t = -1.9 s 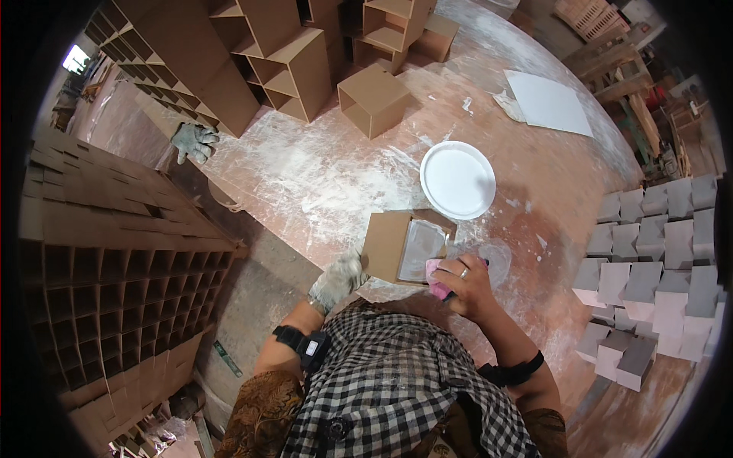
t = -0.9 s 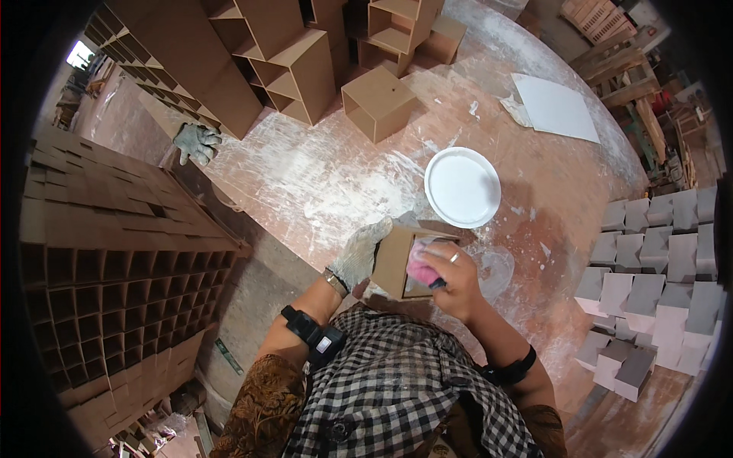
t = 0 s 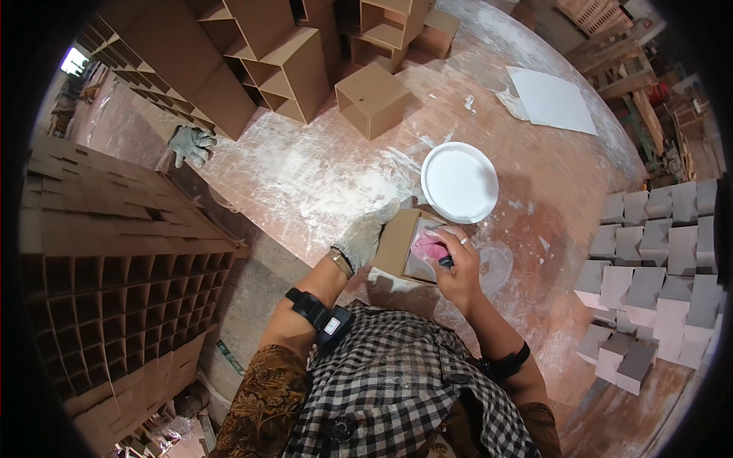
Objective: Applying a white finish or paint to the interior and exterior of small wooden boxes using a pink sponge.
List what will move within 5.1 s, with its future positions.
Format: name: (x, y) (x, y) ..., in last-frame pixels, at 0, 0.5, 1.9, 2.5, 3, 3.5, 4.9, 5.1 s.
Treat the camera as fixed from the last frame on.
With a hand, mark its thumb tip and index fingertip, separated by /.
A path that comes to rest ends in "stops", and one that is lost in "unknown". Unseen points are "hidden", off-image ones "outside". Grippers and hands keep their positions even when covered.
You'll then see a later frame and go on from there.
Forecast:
small wooden box: (410, 245) (416, 243) (406, 262) (414, 263) (415, 260) (416, 260) (419, 264) (420, 266)
pink sponge with dark handle: (433, 248) (447, 280) (419, 272) (461, 261) (444, 298) (459, 258) (458, 282) (459, 298)
left hand: (392, 205)/(407, 209) (390, 203)/(405, 210) (388, 233)/(403, 233) (388, 235)/(402, 234) (381, 235)/(396, 235) (384, 234)/(400, 234) (390, 237)/(405, 238) (393, 238)/(407, 237)
right hand: (438, 264)/(432, 237) (456, 292)/(436, 277) (431, 277)/(417, 256) (461, 249)/(466, 237) (442, 290)/(446, 277) (459, 246)/(467, 235) (462, 294)/(460, 282) (456, 303)/(453, 294)

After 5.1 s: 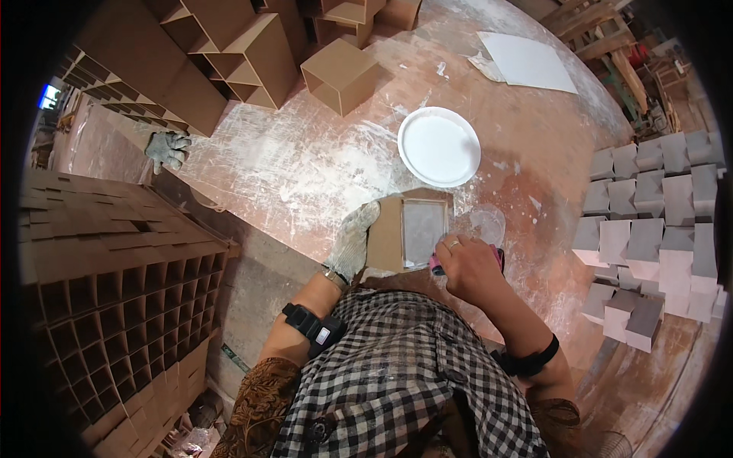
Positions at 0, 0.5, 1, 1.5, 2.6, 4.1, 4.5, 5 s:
small wooden box: (408, 231) (406, 227) (408, 224) (407, 223) (411, 225) (422, 226) (423, 225) (416, 227)
pink sponge with dark handle: (452, 260) (426, 235) (443, 255) (414, 253) (446, 246) (464, 225) (482, 258) (464, 263)
left hand: (375, 205)/(391, 204) (378, 198)/(392, 200) (375, 192)/(391, 195) (376, 193)/(391, 197) (381, 198)/(392, 200) (394, 199)/(411, 204) (392, 199)/(403, 198) (379, 195)/(394, 197)
right hand: (450, 266)/(446, 256) (438, 245)/(425, 222) (448, 275)/(426, 258) (416, 269)/(401, 247) (442, 248)/(455, 225) (470, 210)/(474, 206) (479, 239)/(480, 234) (460, 263)/(464, 253)

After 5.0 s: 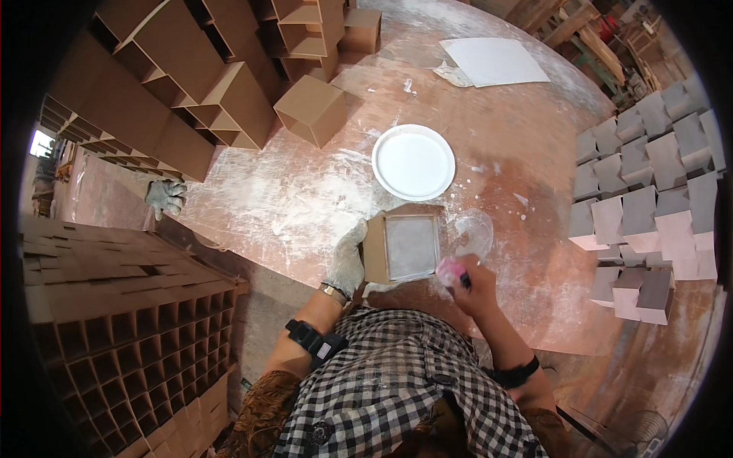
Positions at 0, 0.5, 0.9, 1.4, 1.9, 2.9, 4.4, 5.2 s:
pink sponge with dark handle: (452, 274) (443, 224) (471, 269) (424, 285) (421, 287) (415, 220) (459, 230) (416, 213)
left hand: (362, 221)/(378, 220) (358, 221)/(376, 221) (362, 224)/(379, 224) (362, 229)/(381, 229) (365, 228)/(383, 227) (377, 233)/(391, 226) (382, 223)/(396, 220) (379, 227)/(393, 224)
right hand: (449, 274)/(451, 263) (442, 226)/(442, 212) (467, 272)/(475, 258) (425, 288)/(431, 270) (428, 292)/(430, 271) (411, 202)/(421, 196) (459, 214)/(463, 206) (418, 210)/(418, 196)

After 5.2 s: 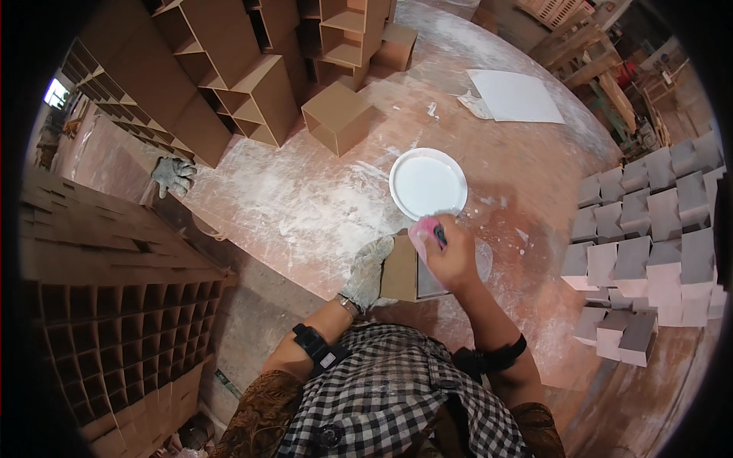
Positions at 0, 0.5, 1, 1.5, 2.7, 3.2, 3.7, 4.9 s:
small wooden box: (412, 267) (411, 266) (414, 266) (408, 266) (376, 266) (368, 249) (371, 253) (392, 262)
pink sponge with dark handle: (427, 237) (421, 237) (452, 291) (466, 293) (449, 280) (461, 226) (452, 209) (416, 239)
left hand: (387, 244)/(401, 243) (385, 243)/(399, 241) (384, 238)/(395, 239) (371, 248)/(387, 247) (372, 266)/(380, 265) (379, 272)/(374, 259) (383, 271)/(377, 257) (409, 275)/(404, 257)
right hand: (430, 234)/(431, 221) (429, 247)/(420, 228) (452, 296)/(450, 282) (480, 274)/(473, 268) (458, 265)/(450, 259) (458, 207)/(460, 203) (446, 195)/(457, 189) (415, 233)/(416, 215)

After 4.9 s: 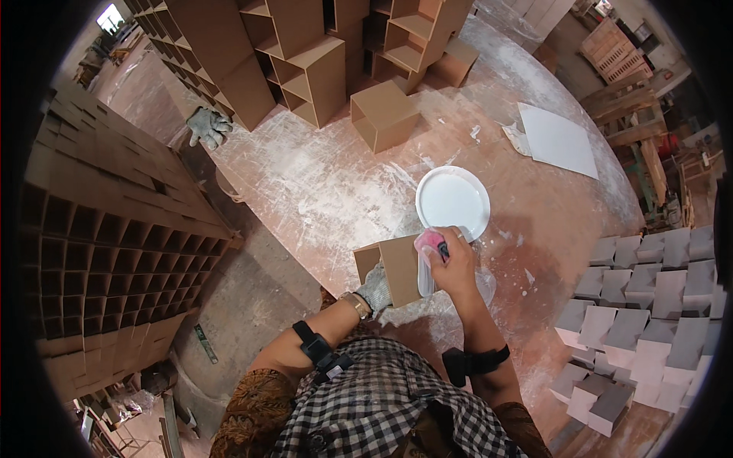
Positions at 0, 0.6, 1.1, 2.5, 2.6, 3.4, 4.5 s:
pink sponge with dark handle: (429, 253) (415, 297) (416, 278) (408, 227) (407, 228) (408, 302) (415, 247)
right hand: (430, 247)/(435, 230) (426, 299)/(413, 283) (425, 282)/(414, 266) (412, 252)/(405, 233) (412, 247)/(405, 228) (410, 296)/(403, 282) (422, 253)/(417, 233)

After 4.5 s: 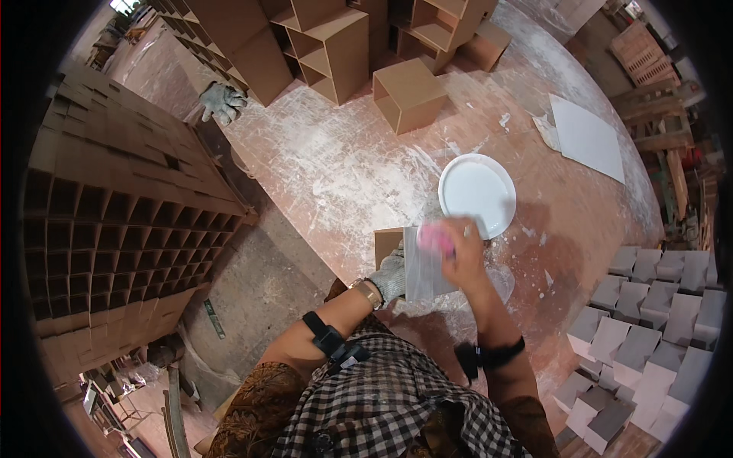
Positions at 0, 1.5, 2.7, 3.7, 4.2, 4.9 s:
small wooden box: (415, 261) (400, 277) (420, 271) (426, 263) (430, 268) (432, 267)
pink sponge with dark handle: (435, 239) (472, 303) (453, 277) (421, 299) (444, 280) (425, 316)
left hand: (429, 278)/(430, 260) (398, 280)/(405, 263) (421, 273)/(424, 258) (423, 279)/(422, 270) (433, 272)/(437, 259) (437, 278)/(441, 260)
right hand: (443, 246)/(439, 225) (493, 286)/(480, 271) (459, 291)/(462, 267) (438, 300)/(428, 277) (455, 291)/(455, 264) (438, 313)/(436, 292)

